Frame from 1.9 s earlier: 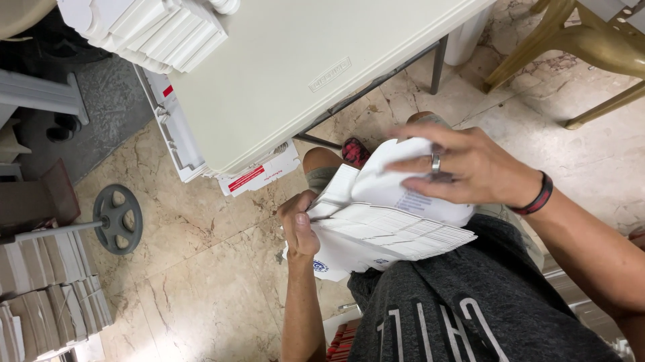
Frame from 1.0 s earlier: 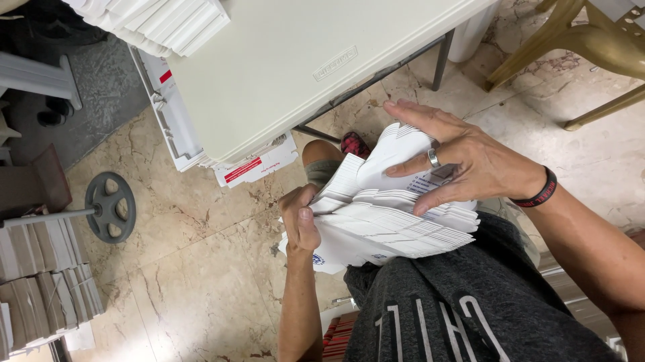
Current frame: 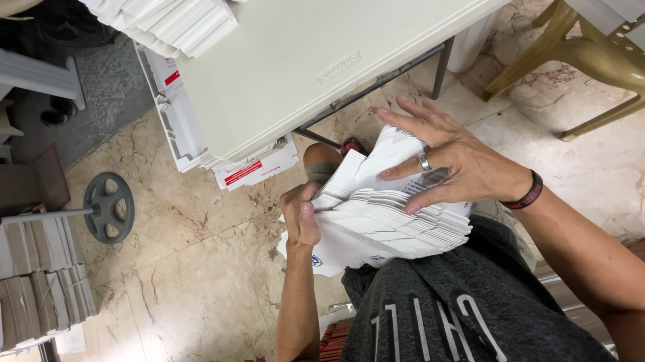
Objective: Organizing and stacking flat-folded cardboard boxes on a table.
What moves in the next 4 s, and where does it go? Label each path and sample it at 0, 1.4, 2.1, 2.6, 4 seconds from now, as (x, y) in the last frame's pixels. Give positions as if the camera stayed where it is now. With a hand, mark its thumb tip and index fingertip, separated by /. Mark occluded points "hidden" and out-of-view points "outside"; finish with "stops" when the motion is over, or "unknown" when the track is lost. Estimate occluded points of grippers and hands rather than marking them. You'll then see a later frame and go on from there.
stack of white flat box blanks with blue logo: (378, 209) (369, 209) stops
right hand: (409, 213)/(385, 179) (393, 183)/(372, 166) (401, 216)/(374, 186) (394, 191)/(367, 188) (393, 207)/(369, 186)

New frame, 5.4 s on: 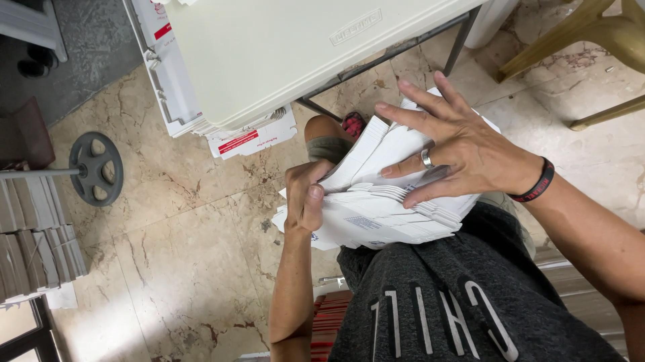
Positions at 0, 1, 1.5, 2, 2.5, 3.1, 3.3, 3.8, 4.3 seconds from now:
right hand: (404, 206)/(382, 174) (397, 209)/(376, 181) (398, 205)/(378, 183) (396, 206)/(377, 184) (388, 192)/(375, 173) (398, 200)/(378, 185) (400, 218)/(381, 182) (399, 211)/(381, 184) (392, 196)/(375, 191)

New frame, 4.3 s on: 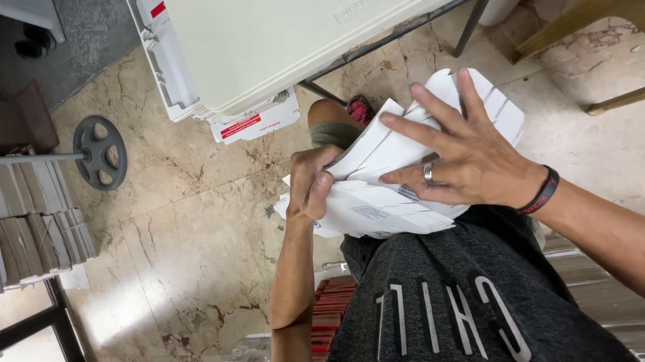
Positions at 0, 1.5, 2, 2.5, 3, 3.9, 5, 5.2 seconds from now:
left hand: (328, 173)/(337, 177) (333, 171)/(344, 175) (342, 178)/(345, 178) (341, 186)/(346, 181) (340, 175)/(352, 175) (344, 182)/(351, 176) (347, 174)/(356, 171) (346, 177)/(356, 172)
right hand: (401, 185)/(384, 179) (398, 179)/(391, 157) (405, 206)/(386, 175) (404, 196)/(388, 178) (396, 188)/(373, 177) (398, 201)/(380, 181) (393, 211)/(374, 182) (393, 205)/(376, 182)

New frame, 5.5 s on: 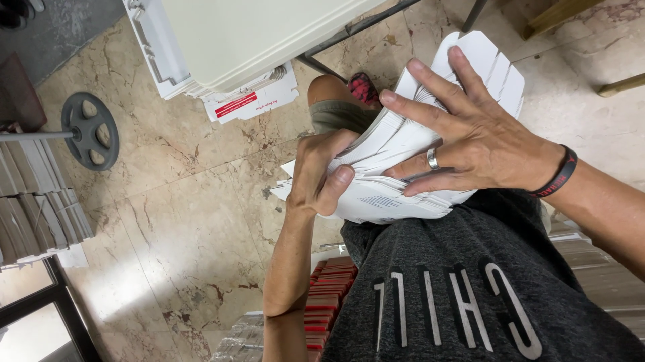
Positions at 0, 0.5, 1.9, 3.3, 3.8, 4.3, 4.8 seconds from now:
stack of white flat box blanks with blue logo: (385, 157) (384, 156) (382, 149) (414, 138) (433, 129) (407, 162) (365, 143)
loose white flat box blank with blue logo: hidden hidden hidden hidden hidden (412, 152) (363, 141)
left hand: (350, 168)/(360, 160) (351, 175)/(364, 159) (357, 150)/(375, 134) (357, 144)/(374, 131) (363, 137)/(378, 121) (454, 46)/(428, 75) (444, 134)/(449, 117)
right hand: (402, 193)/(384, 171) (403, 193)/(384, 175) (395, 179)/(385, 161) (398, 174)/(384, 159) (385, 161)/(385, 153) (437, 102)/(443, 47) (437, 105)/(435, 54)

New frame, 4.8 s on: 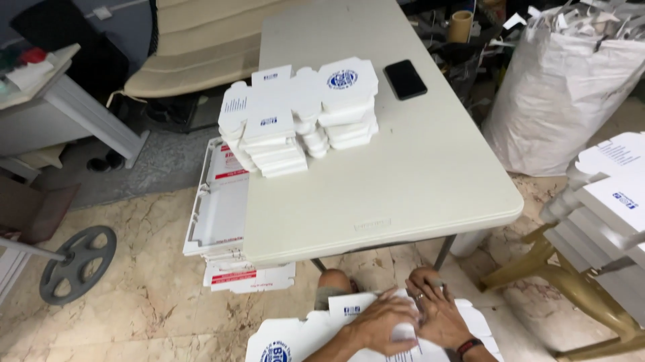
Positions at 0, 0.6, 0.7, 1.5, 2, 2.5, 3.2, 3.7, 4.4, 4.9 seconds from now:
stack of white flat box blanks with blue logo: (348, 337) (369, 319) (371, 315) (465, 314) (450, 321) (395, 354) (322, 169) (317, 172) (337, 154) (347, 147)
loose white flat box blank with blue logo: (348, 332) (345, 148) (340, 85) (300, 95) (288, 98) stops
left hand: (412, 342)/(415, 329) (245, 98)/(244, 82) (213, 40)/(209, 31) unknown
right hand: (409, 320)/(407, 281) (396, 321)/(407, 279) (395, 316)/(408, 276) (414, 296)/(413, 272) (481, 308)/(490, 316) (449, 340)/(455, 320) (412, 152)/(417, 110) (399, 155)/(417, 115) (416, 140)/(425, 106) (440, 138)/(444, 125)

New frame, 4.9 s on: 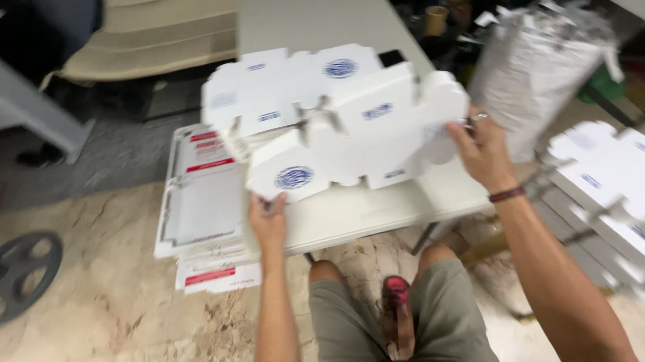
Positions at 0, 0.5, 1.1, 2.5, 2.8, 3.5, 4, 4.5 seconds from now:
stack of white flat box blanks with blue logo: (358, 136) (592, 158) (610, 205) (631, 206) (581, 168) stops
left hand: (287, 195)/(264, 182) (535, 111)/(537, 82) (588, 138)/(564, 126) (613, 108)/(565, 109) (583, 148)/(569, 109) (320, 192)/(325, 179) (222, 109)/(203, 103) (234, 83)/(208, 86)
right hand: (455, 125)/(457, 112) outside outside outside outside (508, 257)/(519, 237) (354, 62)/(375, 69) (334, 59)/(359, 58)

